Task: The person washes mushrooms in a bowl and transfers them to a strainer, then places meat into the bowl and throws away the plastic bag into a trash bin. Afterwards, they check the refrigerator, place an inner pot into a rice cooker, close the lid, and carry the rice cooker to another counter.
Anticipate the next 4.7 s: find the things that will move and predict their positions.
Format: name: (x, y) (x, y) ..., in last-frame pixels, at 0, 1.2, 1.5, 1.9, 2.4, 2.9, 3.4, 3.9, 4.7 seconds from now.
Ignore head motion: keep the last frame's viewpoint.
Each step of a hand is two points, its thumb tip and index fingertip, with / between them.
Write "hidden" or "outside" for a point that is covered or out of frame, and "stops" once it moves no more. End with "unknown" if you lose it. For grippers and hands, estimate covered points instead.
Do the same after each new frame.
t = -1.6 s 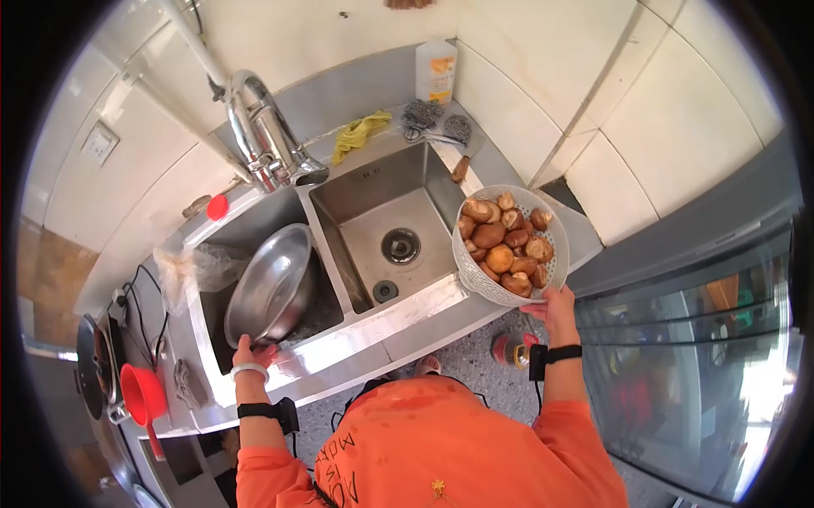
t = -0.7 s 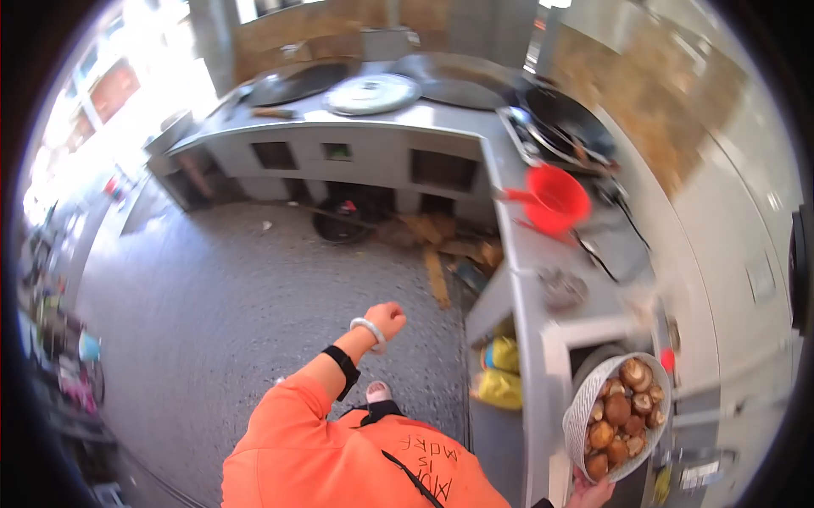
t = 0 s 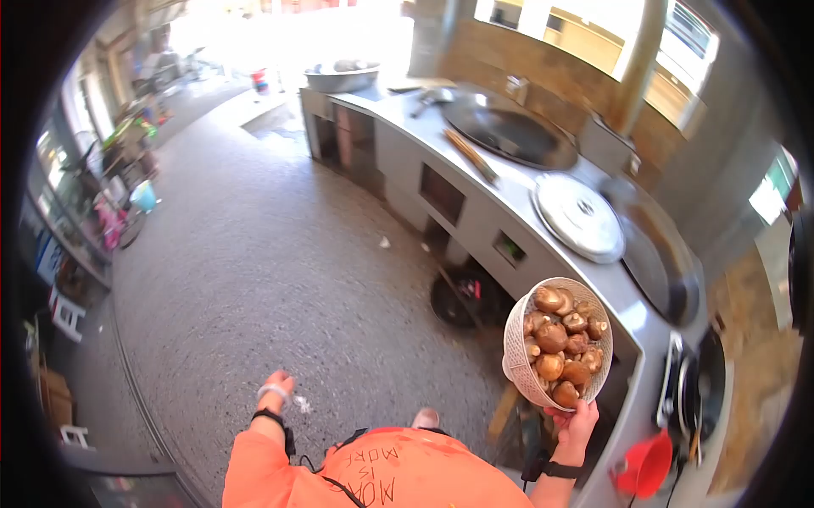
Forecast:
white colander of mushrooms: (560, 343) (367, 92) (357, 90) (367, 97) (356, 84) hidden hidden hidden hidden
left hand: (290, 380)/(287, 378) (250, 267)/(252, 272) (233, 239)/(234, 243) (246, 152)/(245, 156) (258, 174)/(259, 179) (314, 247)/(316, 255) (344, 253)/(347, 260) (336, 265)/(339, 267) outside
right hand: (583, 401)/(581, 389) (383, 103)/(385, 105) (367, 96)/(369, 101) (375, 104)/(378, 109) (348, 80)/(352, 81) (249, 145)/(246, 148) (199, 216)/(197, 220) (180, 340)/(181, 345) outside

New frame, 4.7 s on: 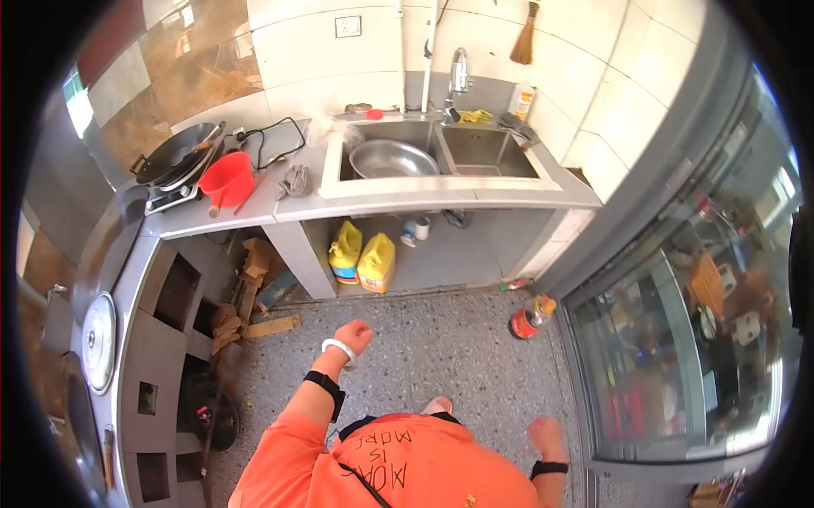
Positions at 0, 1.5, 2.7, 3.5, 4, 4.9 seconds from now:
stainless steel bowl: (393, 161) (314, 135) (329, 162) (329, 164) (325, 175) (335, 156)
piece of raw meat: hidden (377, 202) (391, 138) (395, 140) (383, 156) (382, 79)
thin clear plastic meat bag: hidden (377, 180) (415, 127) (429, 122) (410, 166) (410, 166)
left hand: (367, 331)/(364, 326) (284, 141)/(281, 144) (286, 172)/(287, 174) (283, 176)/(283, 179) (280, 189)/(279, 191) (291, 172)/(291, 175)
right hand: (533, 424)/(536, 426) (392, 184)/(390, 182) (424, 99)/(422, 97) (433, 98)/(433, 99) (388, 183)/(384, 181) (397, 101)/(393, 98)

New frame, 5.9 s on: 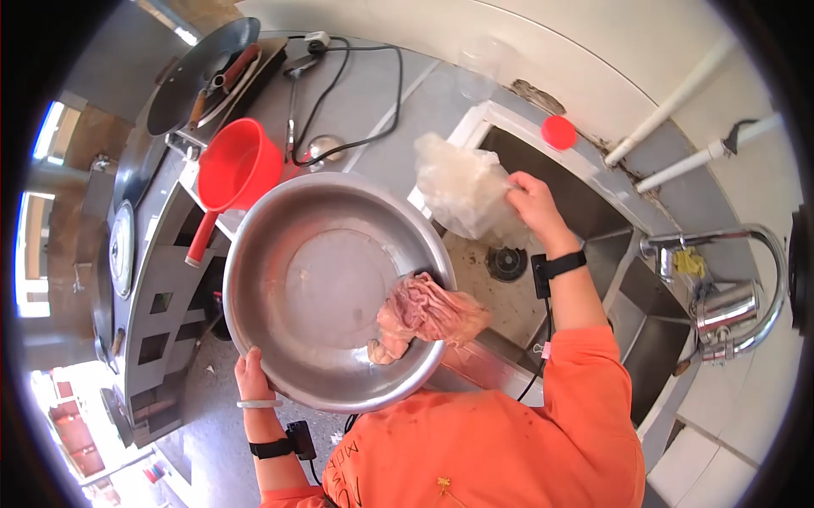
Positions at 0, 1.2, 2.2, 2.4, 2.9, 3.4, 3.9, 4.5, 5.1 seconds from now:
stainless steel bowl: (338, 292) (404, 184) (407, 168) stops
piece of raw meat: (426, 315) (471, 225) (413, 169) stops
crumpled translucent plastic bag: (466, 188) (572, 218) (573, 220) (552, 264) (488, 291) (458, 286) stops
left hand: (256, 349)/(262, 344) (377, 268)/(386, 267) (366, 246)/(384, 242) (451, 309)/(446, 282) (472, 307)/(479, 286) (443, 314)/(441, 288) (445, 314)/(443, 290) (440, 314)/(436, 287) (446, 314)/(442, 289)
right hand: (508, 195)/(502, 189) (590, 236)/(583, 222) (577, 258)/(567, 258) (565, 291)/(564, 303) (606, 333)/(605, 327) (597, 324)/(600, 325) (598, 326)/(598, 327) (599, 325)/(600, 329) (625, 324)/(623, 324)

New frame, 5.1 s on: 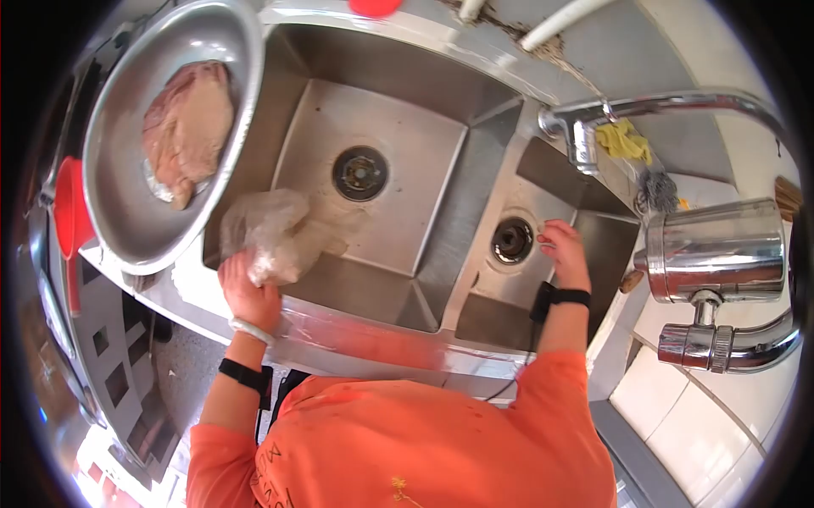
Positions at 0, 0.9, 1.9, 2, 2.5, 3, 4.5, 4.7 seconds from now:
crumpled translucent plastic bag: (272, 235) (266, 250) (269, 294) (246, 311) (236, 325) (223, 315) hidden (260, 309)
metal sink strainer basket: (360, 173) (359, 173) (266, 294) (247, 304) (242, 302) (233, 329) (236, 365) (230, 380)
round grey drain stopper: (360, 173) (352, 168) (259, 305) (243, 317) (237, 308) hidden hidden hidden
left hand: (266, 276)/(251, 249) (268, 279)/(250, 248) (231, 284)/(262, 255) (210, 298)/(255, 269) (213, 318)/(232, 282) (214, 297)/(248, 294) unknown
right hand: (541, 230)/(538, 231) (356, 176)/(360, 163) (278, 304)/(262, 289) (260, 311)/(243, 303) (262, 322)/(272, 311) (265, 360)/(257, 356) (276, 346)/(267, 288) (277, 360)/(281, 295)

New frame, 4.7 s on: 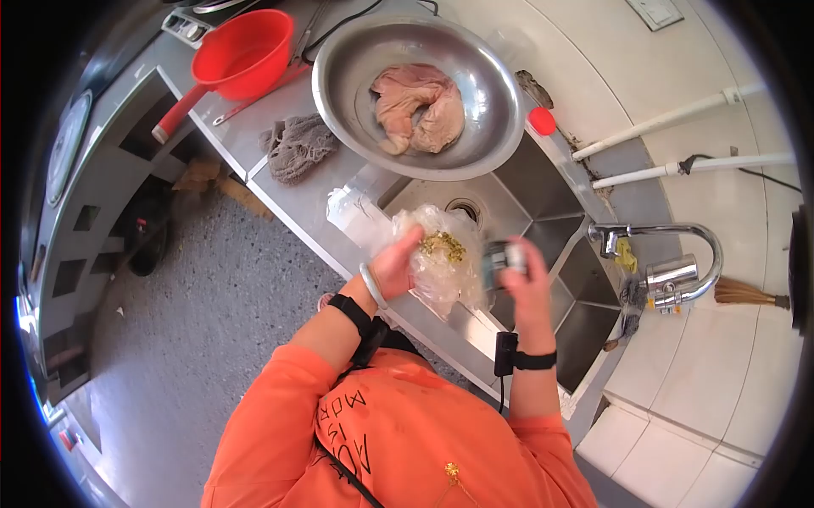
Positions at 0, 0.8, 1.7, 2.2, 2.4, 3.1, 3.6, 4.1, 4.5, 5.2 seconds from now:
crumpled translucent plastic bag: (439, 257) hidden hidden (377, 248) (389, 242) (137, 441) (121, 477) outside outside outside
metal sink strainer basket: (505, 263) (474, 211) (474, 211) (474, 211) (474, 211) hidden hidden hidden hidden hidden
round grey drain stopper: hidden hidden (488, 207) (468, 216) hidden hidden hidden hidden hidden hidden
right hand: (511, 272)/(516, 242) (493, 230)/(487, 243) (498, 200)/(483, 204) (443, 228)/(429, 245) (449, 215)/(441, 211) (130, 464)/(110, 434) (104, 474)/(113, 478) outside outside outside

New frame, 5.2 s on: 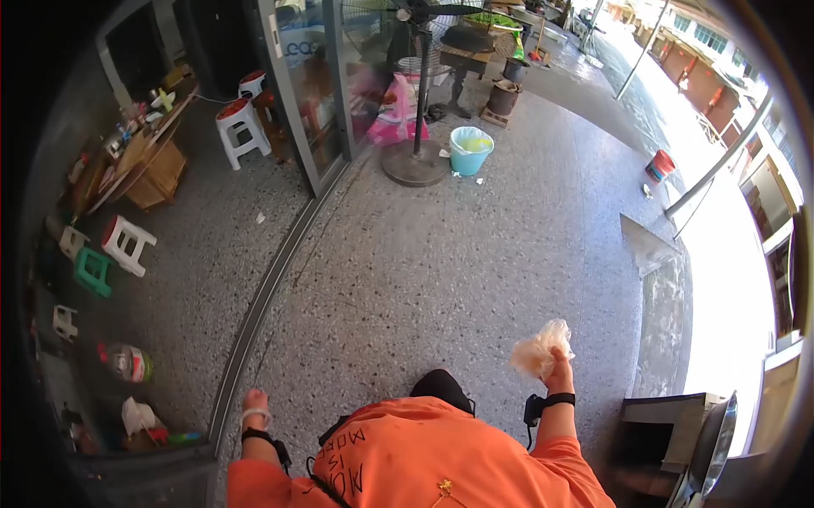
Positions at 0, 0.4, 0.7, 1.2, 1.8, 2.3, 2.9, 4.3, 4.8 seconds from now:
crumpled translucent plastic bag: (542, 349) (530, 233) (506, 134) (485, 122) (475, 138) (464, 156) (460, 162) (499, 140) hidden
light blue lined trash bin: (469, 150) (469, 150) (469, 150) (469, 150) (469, 150) (467, 157) (461, 164) (500, 142) hidden
white tissue scrap: (480, 180) (480, 180) (480, 180) (480, 180) (480, 180) (487, 162) (497, 135) hidden hidden
left hand: (262, 394)/(261, 396) (299, 304)/(297, 307) (311, 252)/(312, 256) (416, 120)/(412, 119) (449, 148)/(447, 148) (456, 181)/(453, 181) (438, 162)/(437, 161) (430, 148)/(426, 151) unknown
right hand: (552, 348)/(547, 340) (537, 220)/(533, 220) (514, 109)/(514, 111) (502, 104)/(508, 113) (511, 168)/(511, 173) (479, 181)/(478, 177) (497, 137)/(496, 135) (532, 167)/(529, 171) unknown

